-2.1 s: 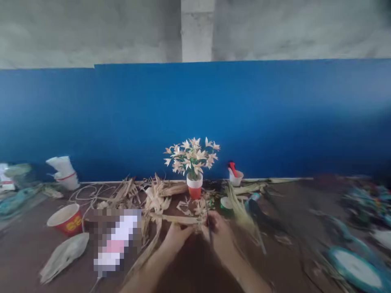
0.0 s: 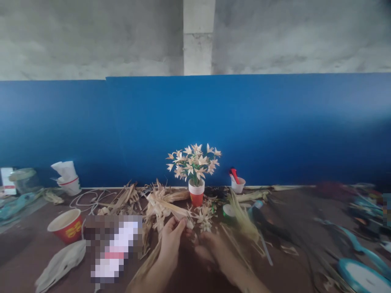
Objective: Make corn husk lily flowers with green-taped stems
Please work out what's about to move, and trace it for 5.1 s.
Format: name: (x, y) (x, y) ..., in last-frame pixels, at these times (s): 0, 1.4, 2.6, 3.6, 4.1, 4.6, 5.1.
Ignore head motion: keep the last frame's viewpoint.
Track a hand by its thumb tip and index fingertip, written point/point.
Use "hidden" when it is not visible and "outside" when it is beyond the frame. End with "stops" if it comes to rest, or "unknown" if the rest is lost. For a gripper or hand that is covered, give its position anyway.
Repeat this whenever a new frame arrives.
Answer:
left hand: (188, 218)/(186, 221) (184, 216)/(183, 221) (184, 216)/(183, 225) (185, 217)/(182, 227) (186, 218)/(183, 228) (185, 217)/(180, 224) (183, 215)/(176, 224)
right hand: (195, 242)/(195, 249) (195, 248)/(196, 248) (199, 251)/(201, 254) (203, 263)/(202, 260) (203, 263)/(203, 260) (205, 259)/(203, 256) (205, 257)/(203, 255)

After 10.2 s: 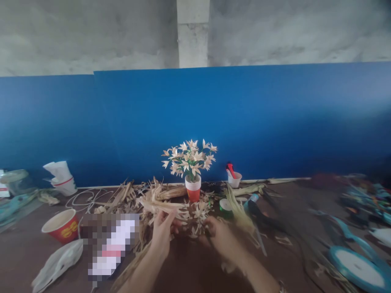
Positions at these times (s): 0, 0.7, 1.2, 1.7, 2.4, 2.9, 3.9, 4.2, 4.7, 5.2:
long dried corn husk strip: (166, 208) (158, 206) (158, 217) hidden hidden hidden hidden hidden hidden hidden
dark-handled scissors: (207, 228) (216, 224) (221, 221) (219, 217) stops
thin wooden stick: hidden hidden hidden hidden (272, 238) (217, 242) (221, 238) (223, 242) (227, 245) (234, 239)
small corn husk petal: hidden hidden hidden hidden (185, 234) (190, 225) (190, 224) (188, 223) (191, 222) (201, 211)
left hand: (177, 210)/(174, 212) (163, 211)/(152, 200) (154, 205)/(132, 198) (184, 226)/(187, 224) (184, 238)/(187, 239) (195, 229)/(192, 222) (193, 225)/(194, 234) (190, 224)/(190, 233) (189, 223)/(190, 233) (178, 227)/(183, 224)

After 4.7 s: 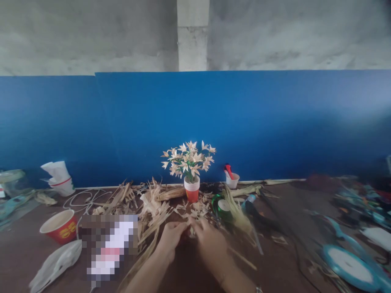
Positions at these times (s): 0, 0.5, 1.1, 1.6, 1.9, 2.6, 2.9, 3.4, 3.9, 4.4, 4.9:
thin wooden stick: (225, 245) (232, 239) (225, 237) (219, 234) (221, 235) (221, 239) (222, 240) (220, 239) (234, 238) stops
small corn husk petal: (190, 222) (199, 211) hidden hidden hidden hidden hidden hidden hidden hidden hidden
small corn husk petal: hidden hidden (184, 224) (188, 227) (192, 225) (189, 222) (189, 221) (191, 221) (199, 207) hidden hidden
left hand: (188, 224)/(189, 234) (177, 228)/(182, 224) (185, 224)/(189, 228) (192, 224)/(193, 231) (194, 230)/(197, 230) (191, 224)/(191, 231) (191, 223)/(190, 233) (190, 224)/(191, 228) (188, 227)/(190, 232) (178, 228)/(178, 231) (185, 234)/(189, 235)
right hand: (206, 230)/(193, 215) (210, 223)/(198, 210) (202, 226)/(196, 213) (200, 230)/(193, 226) (201, 226)/(198, 230) (203, 234)/(189, 219) (208, 229)/(194, 213) (203, 230)/(193, 213) (213, 224)/(201, 207) (215, 222)/(204, 208) (212, 223)/(201, 210)

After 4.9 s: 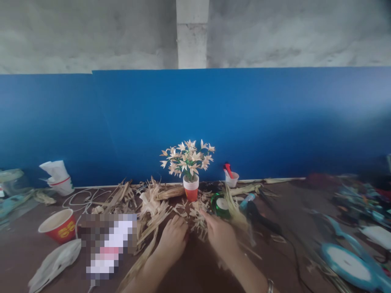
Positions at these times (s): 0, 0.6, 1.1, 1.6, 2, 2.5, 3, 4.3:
thin wooden stick: (231, 238) (215, 241) (219, 240) (232, 236) (233, 236) (228, 238) (218, 239) (221, 238)
small corn husk petal: (186, 229) (191, 223) (191, 222) (198, 205) hidden hidden hidden hidden
small corn husk petal: hidden hidden hidden hidden hidden (181, 223) (191, 223) (193, 220)
left hand: (184, 233)/(188, 234) (190, 227)/(193, 227) (191, 225)/(192, 233) (182, 220)/(184, 226) (177, 223)/(180, 224) (181, 222)/(184, 224) (190, 231)/(196, 230) (190, 225)/(193, 227)
right hand: (211, 222)/(200, 209) (199, 228)/(190, 222) (201, 230)/(188, 219) (216, 220)/(204, 203) (213, 221)/(202, 208) (207, 223)/(198, 209) (199, 227)/(198, 232) (203, 224)/(197, 212)

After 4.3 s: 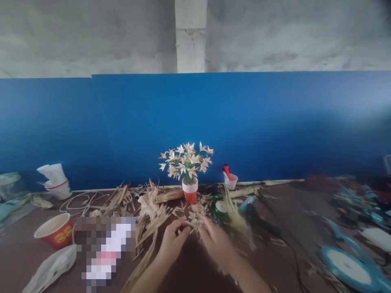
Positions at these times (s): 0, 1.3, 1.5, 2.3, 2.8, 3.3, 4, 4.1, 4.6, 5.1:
dark-handled scissors: hidden hidden hidden hidden hidden (217, 219) (222, 204) (220, 204) (203, 216) (209, 216)
thin wooden stick: (220, 242) (230, 242) (228, 243) (233, 229) (234, 232) hidden hidden hidden hidden hidden
small corn husk petal: (192, 224) (197, 211) hidden hidden hidden hidden hidden hidden hidden hidden
small corn husk piece: hidden hidden hidden hidden hidden (175, 216) (179, 213) (182, 216) (196, 227) (200, 231)
left hand: (189, 228)/(192, 231) (185, 224)/(183, 233) (179, 218)/(179, 226) (172, 220)/(173, 227) (168, 222)/(172, 220) (174, 221)/(178, 213) (176, 212)/(175, 210) (179, 216)/(178, 214) (195, 228)/(193, 227) (200, 234)/(196, 234)
right hand: (202, 228)/(196, 215) (212, 225)/(199, 208) (208, 224)/(198, 210) (228, 224)/(221, 212) (224, 234)/(218, 232) (216, 217)/(214, 217) (219, 213)/(216, 212) (212, 217)/(211, 219) (195, 236)/(200, 230) (200, 233)/(204, 226)

